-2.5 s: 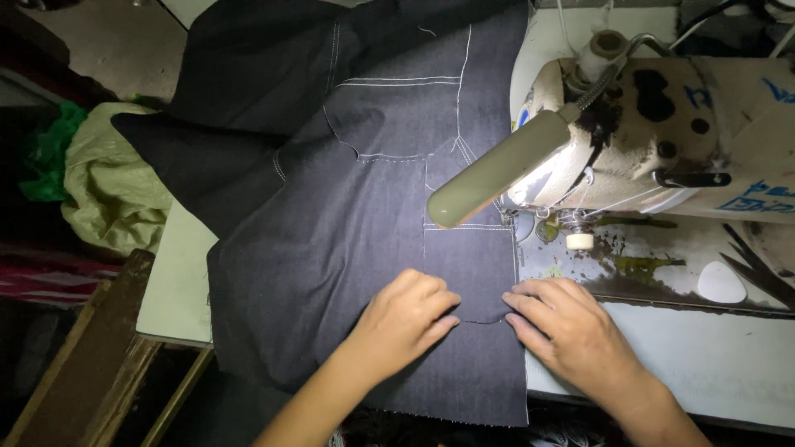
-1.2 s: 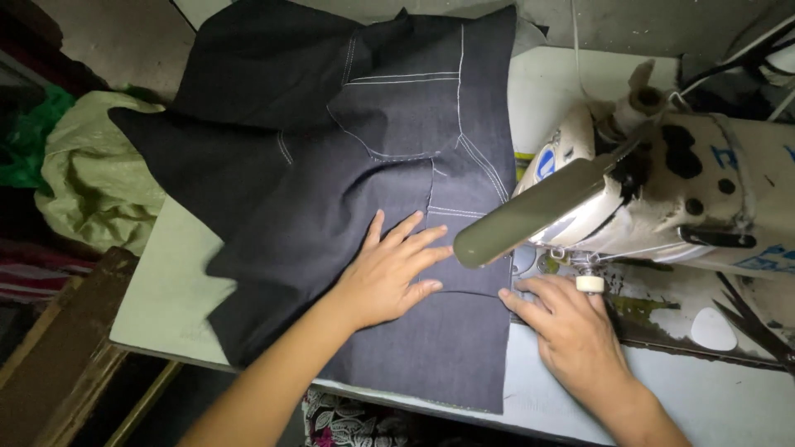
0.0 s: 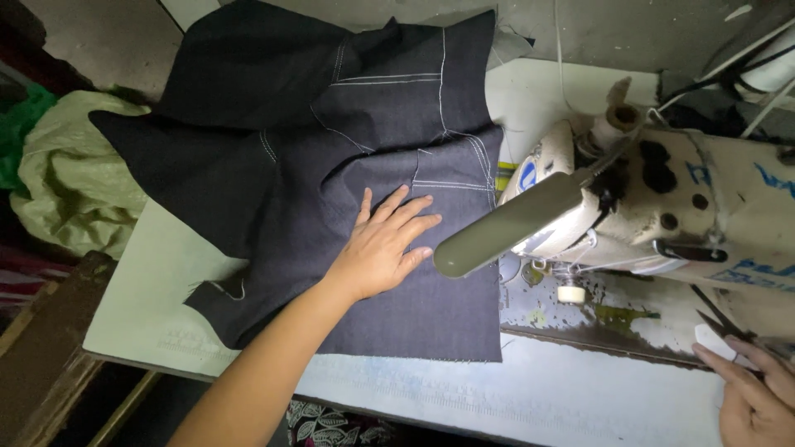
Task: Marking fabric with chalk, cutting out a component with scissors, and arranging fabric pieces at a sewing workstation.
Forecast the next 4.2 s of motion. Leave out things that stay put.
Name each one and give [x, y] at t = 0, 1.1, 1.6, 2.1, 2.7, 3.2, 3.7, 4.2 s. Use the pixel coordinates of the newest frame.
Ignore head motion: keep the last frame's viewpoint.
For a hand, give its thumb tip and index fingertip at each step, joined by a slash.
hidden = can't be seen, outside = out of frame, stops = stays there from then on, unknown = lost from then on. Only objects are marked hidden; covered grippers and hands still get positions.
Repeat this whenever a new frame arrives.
dark denim garment panel with white-stitched pockets: [348, 186] [346, 364] [359, 382] [362, 371] [354, 377] [357, 378] [359, 381] [363, 356]
left hand: [429, 251]/[437, 219] [281, 281]/[277, 236] [355, 276]/[365, 263] [484, 309]/[501, 268] [444, 354]/[470, 346] [455, 341]/[456, 330] [435, 353]/[464, 338] [442, 317]/[468, 300]

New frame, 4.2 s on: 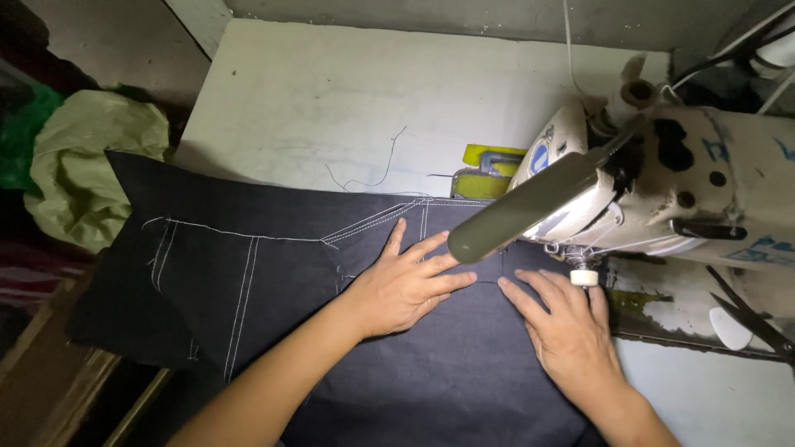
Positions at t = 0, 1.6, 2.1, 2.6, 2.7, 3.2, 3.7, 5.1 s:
dark denim garment panel with white-stitched pockets: [373, 338] [371, 323] [565, 363] [600, 386] [595, 383] [611, 377] [598, 377] [595, 363]
left hand: [449, 297]/[474, 280] [446, 258]/[474, 241] [515, 356]/[488, 290] [493, 355]/[502, 296] [487, 331]/[498, 295] [499, 311]/[512, 268] [506, 336]/[511, 279] [495, 337]/[505, 287]

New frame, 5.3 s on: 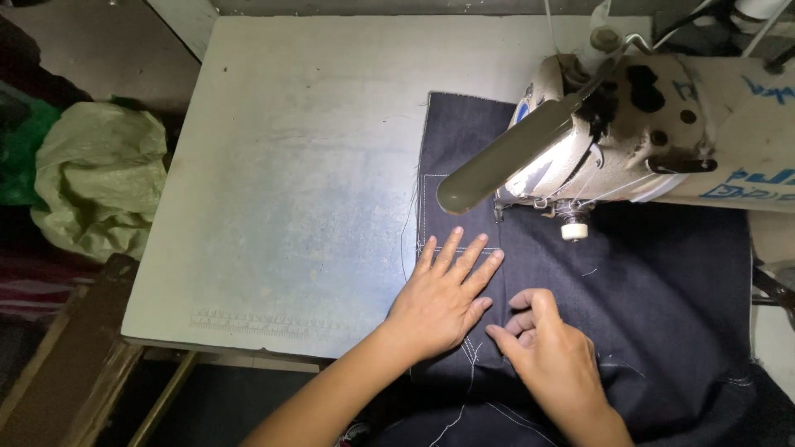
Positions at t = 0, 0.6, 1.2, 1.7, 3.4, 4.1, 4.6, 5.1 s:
dark denim garment panel with white-stitched pockets: [590, 317] [585, 311] [574, 273] [572, 273] [582, 274] [575, 254] [574, 243] [488, 150]
left hand: [491, 300]/[500, 255] [494, 348]/[512, 304] [486, 279]/[506, 241] [447, 226]/[454, 213] [482, 294]/[502, 277] [480, 235]/[493, 220] [502, 147]/[511, 123] [437, 209]/[407, 178]
right hand: [490, 337]/[515, 310] [692, 360]/[724, 325] [727, 264]/[730, 247] [507, 302]/[509, 282] [735, 333]/[767, 312] unknown

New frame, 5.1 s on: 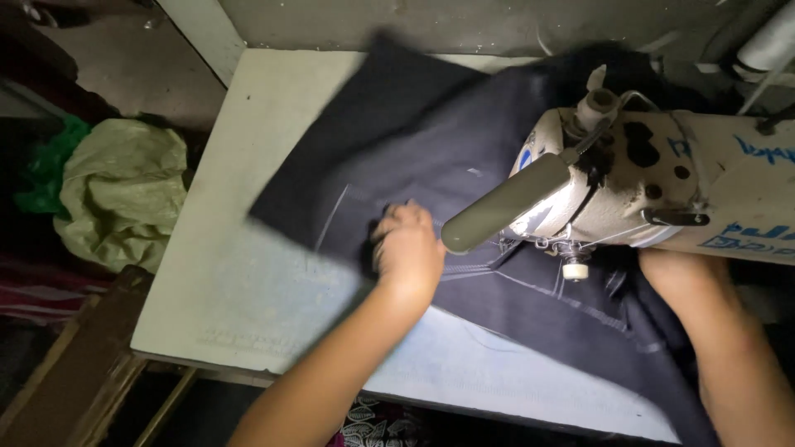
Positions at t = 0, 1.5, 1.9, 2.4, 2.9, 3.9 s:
dark denim garment panel with white-stitched pockets: [491, 186] [475, 185] [434, 252] [436, 250] [433, 246] [427, 233]
left hand: [440, 239]/[413, 209] [407, 206]/[402, 174] [425, 336]/[404, 348] [475, 286]/[496, 266] [473, 283]/[497, 266] [476, 331]/[495, 310]
right hand: [661, 247]/[655, 223] [550, 278]/[534, 257] [567, 271]/[557, 255] [532, 327]/[523, 302] [531, 330]/[523, 305] [521, 353]/[512, 329]

